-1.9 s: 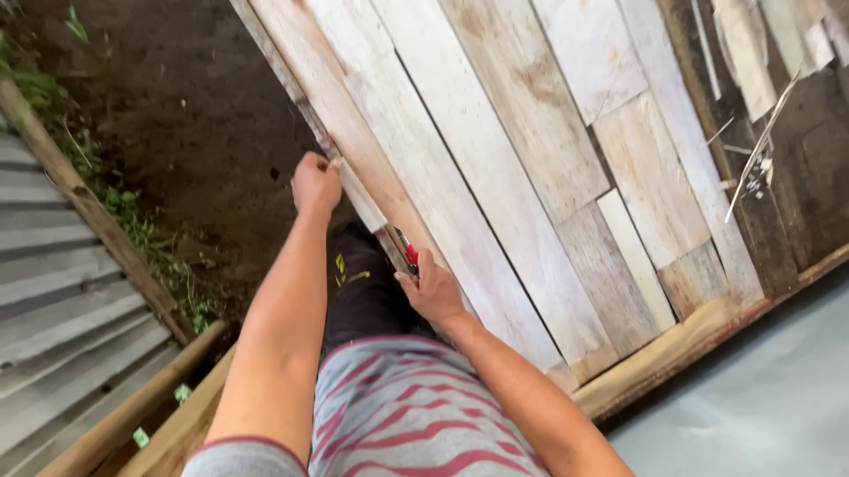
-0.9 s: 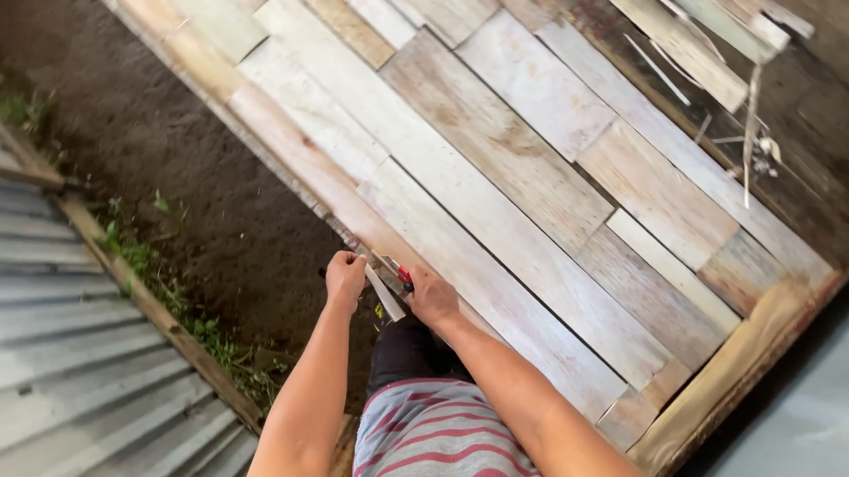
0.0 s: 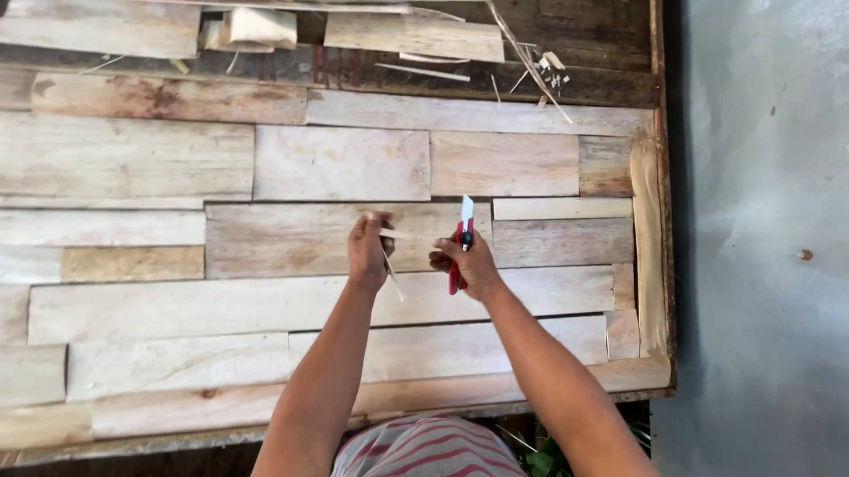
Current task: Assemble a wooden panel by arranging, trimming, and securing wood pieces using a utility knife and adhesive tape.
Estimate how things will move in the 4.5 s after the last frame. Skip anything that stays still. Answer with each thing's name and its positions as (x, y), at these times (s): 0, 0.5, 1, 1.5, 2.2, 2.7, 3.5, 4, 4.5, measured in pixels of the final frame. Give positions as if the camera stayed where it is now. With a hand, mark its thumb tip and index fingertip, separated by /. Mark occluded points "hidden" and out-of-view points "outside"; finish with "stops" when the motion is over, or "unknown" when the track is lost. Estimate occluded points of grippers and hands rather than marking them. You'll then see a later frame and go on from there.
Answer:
red utility knife: (462, 244) (475, 148) (522, 117) (520, 192) (516, 185) (517, 186) (542, 211) (536, 211) (551, 219)
thin wood strip: (409, 237) (420, 117) (436, 115) (473, 197) (471, 189) (466, 188) (476, 188) stops
tapered wood strip: (393, 276) (438, 154) (476, 70) stops
left hand: (372, 213)/(390, 216) (377, 104)/(393, 101) (391, 103)/(412, 98) (448, 191)/(442, 191) (443, 195)/(447, 191) (440, 200)/(436, 185) (501, 223)/(495, 193) (503, 228)/(499, 196) (504, 228)/(511, 202)
right hand: (434, 242)/(451, 238) (451, 146)/(467, 146) (498, 112)/(514, 114) (495, 198)/(510, 190) (498, 192)/(507, 188) (500, 192)/(509, 188) (527, 219)/(542, 209) (522, 219)/(538, 212) (544, 228)/(555, 226)

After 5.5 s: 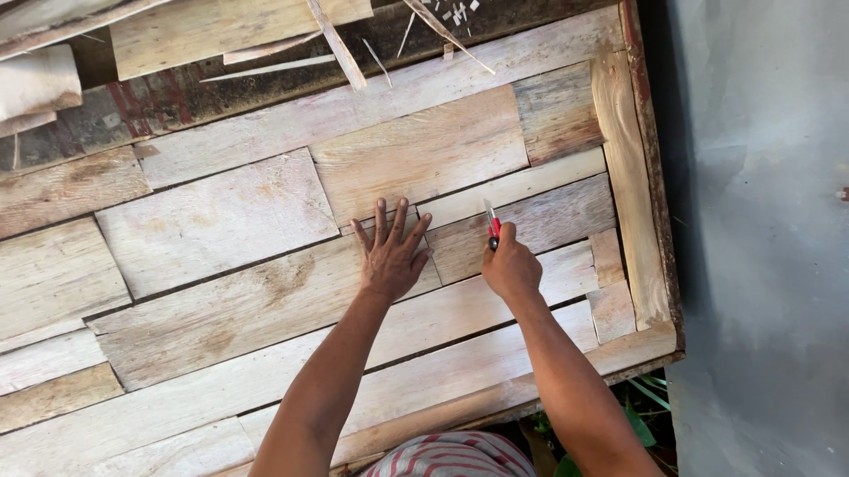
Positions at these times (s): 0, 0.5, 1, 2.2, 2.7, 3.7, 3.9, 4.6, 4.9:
red utility knife: (494, 227) (464, 174) (466, 174) (466, 172) (464, 178) (413, 198) (354, 209) (332, 216) (335, 214)
left hand: (432, 251)/(431, 216) (432, 252)/(424, 213) (432, 252)/(423, 212) (431, 251)/(426, 214) (431, 250)/(427, 217) (344, 242)/(313, 210) (282, 248)/(249, 215) (283, 255)/(250, 223) (281, 255)/(249, 224)
right hand: (488, 248)/(500, 242) (462, 188)/(468, 159) (459, 187)/(469, 164) (459, 189)/(470, 169) (454, 193)/(467, 172) (397, 212)/(409, 177) (343, 227)/(351, 211) (324, 231)/(331, 215) (328, 228)/(334, 212)

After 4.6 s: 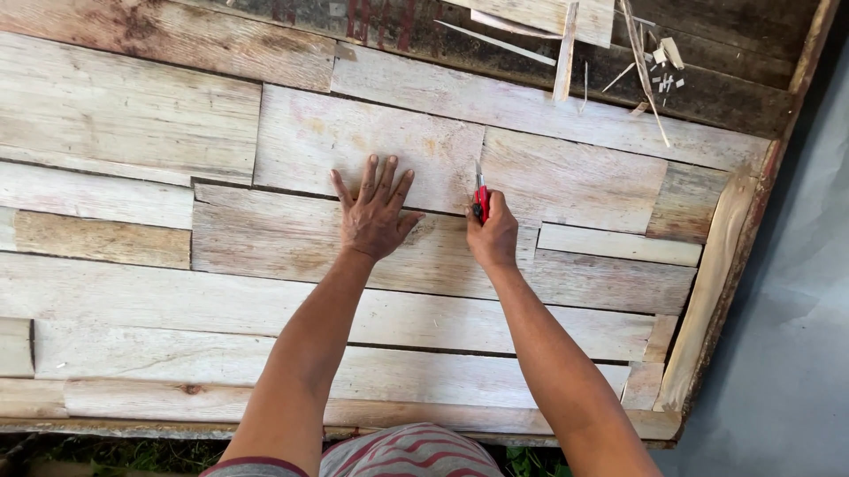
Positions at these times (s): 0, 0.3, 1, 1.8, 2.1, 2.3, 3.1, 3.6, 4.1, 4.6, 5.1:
red utility knife: (480, 200) (480, 199) (488, 207) (487, 205) (489, 204) (488, 207) (438, 218) (509, 251) (541, 290) stops
left hand: (424, 214)/(414, 172) (423, 213)/(413, 173) (252, 171)/(255, 164) (248, 166)/(253, 163) (241, 166)/(245, 161) (239, 167)/(241, 162) (229, 210)/(207, 192) (220, 213)/(187, 205) (179, 222)/(183, 213) (172, 214)/(188, 215) (170, 218)/(181, 213)
right hand: (465, 209)/(480, 198) (466, 208)/(480, 197) (468, 206)/(483, 199) (468, 208)/(482, 203) (468, 208)/(483, 204) (466, 208)/(483, 203) (424, 228)/(438, 218) (491, 246)/(506, 247) (523, 286)/(537, 290) stops

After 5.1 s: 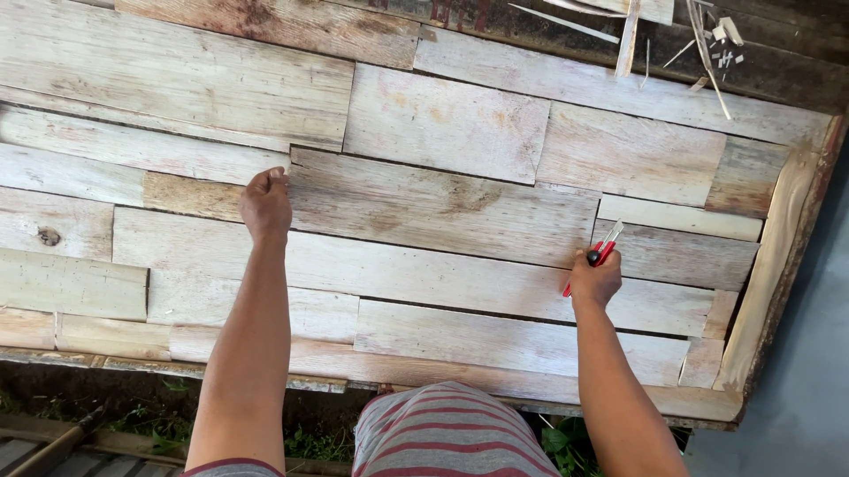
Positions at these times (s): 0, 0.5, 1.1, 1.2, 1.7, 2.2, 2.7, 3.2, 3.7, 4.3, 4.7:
red utility knife: (598, 254) (573, 236) (510, 206) (510, 205) (487, 273) (413, 371) (227, 367) (22, 346) outside outside outside
left hand: (275, 173)/(281, 171) (299, 168)/(278, 143) (303, 168)/(278, 140) (303, 168)/(279, 140) (342, 270)/(323, 247) (327, 416)/(322, 395) (113, 431)/(123, 409) outside outside outside outside
right hand: (579, 252)/(593, 254) (559, 239)/(573, 236) (500, 216)/(512, 205) (499, 216)/(512, 205) (474, 285)/(483, 274) (396, 369)/(408, 374) (205, 368)/(209, 354) outside/(7, 333) outside outside outside

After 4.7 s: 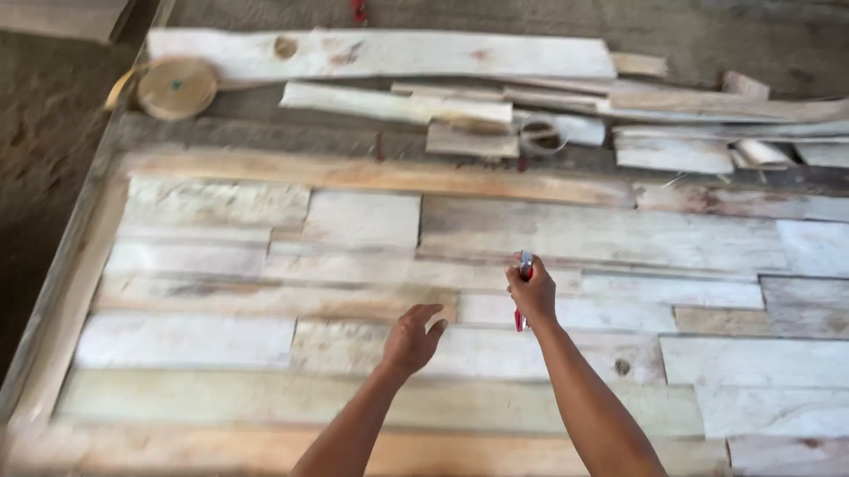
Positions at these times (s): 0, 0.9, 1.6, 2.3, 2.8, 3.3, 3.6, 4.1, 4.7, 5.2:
red utility knife: (523, 284) (539, 143) (194, 409) (69, 432) (122, 370) (92, 357) (127, 339) (163, 345) (46, 405) (46, 405)
plastic cup with dark contents: (541, 138) (538, 145) (281, 344) (184, 363) (178, 347) (136, 330) (128, 322) (129, 327) (49, 331) outside
brown tape strip: (540, 134) (540, 134) (540, 134) (540, 134) (540, 134) (540, 134) (540, 134) (540, 134) (540, 134) (190, 350)
left hand: (441, 323)/(441, 309) (498, 234)/(495, 222) (260, 382)/(257, 365) (186, 405)/(191, 386) (216, 359)/(217, 345) (203, 347)/(209, 339) (211, 341)/(214, 331) (208, 352)/(217, 339) (166, 357)/(174, 345) (163, 360)/(184, 342)
right hand: (507, 269)/(513, 262) (535, 163)/(542, 164) (315, 365)/(324, 359) (245, 382)/(258, 365) (258, 350)/(271, 342) (261, 351)/(288, 346) (270, 364)/(290, 351) (284, 360)/(296, 355) (227, 376)/(242, 365) (200, 372)/(215, 374)

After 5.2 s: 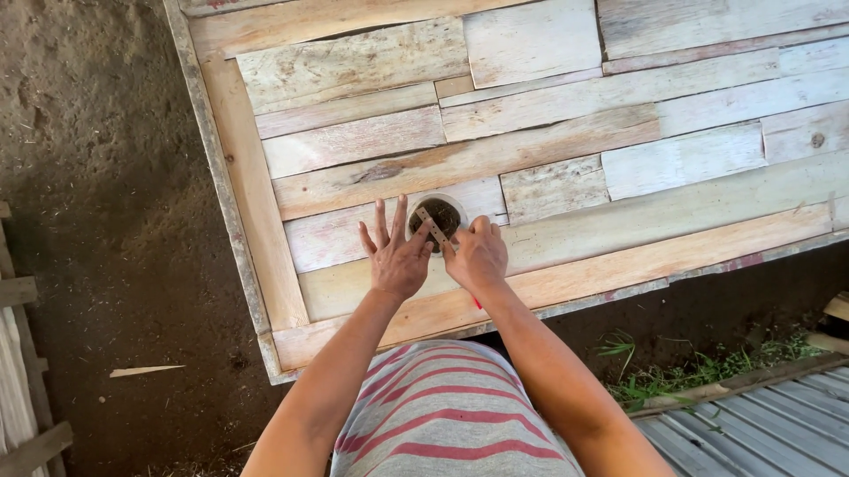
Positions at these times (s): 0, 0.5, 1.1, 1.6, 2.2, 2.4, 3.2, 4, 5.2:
brown tape strip: (434, 228) (435, 226) (443, 236) (450, 241) (423, 233) (422, 230) (424, 206) (445, 164) (444, 131)
left hand: (431, 241)/(432, 220) (442, 246)/(435, 216) (450, 267)/(441, 230) (438, 229)/(436, 234) (415, 237)/(409, 244) (410, 239)/(405, 246) (406, 198)/(396, 202) (437, 146)/(433, 147) (439, 109)/(433, 111)
right hand: (444, 247)/(457, 246) (446, 238)/(456, 241) (454, 244)/(463, 246) (467, 247)/(471, 246) (426, 227)/(448, 230) (426, 227)/(447, 227) (446, 229)/(442, 219) (455, 173)/(456, 177) (448, 143)/(450, 153)

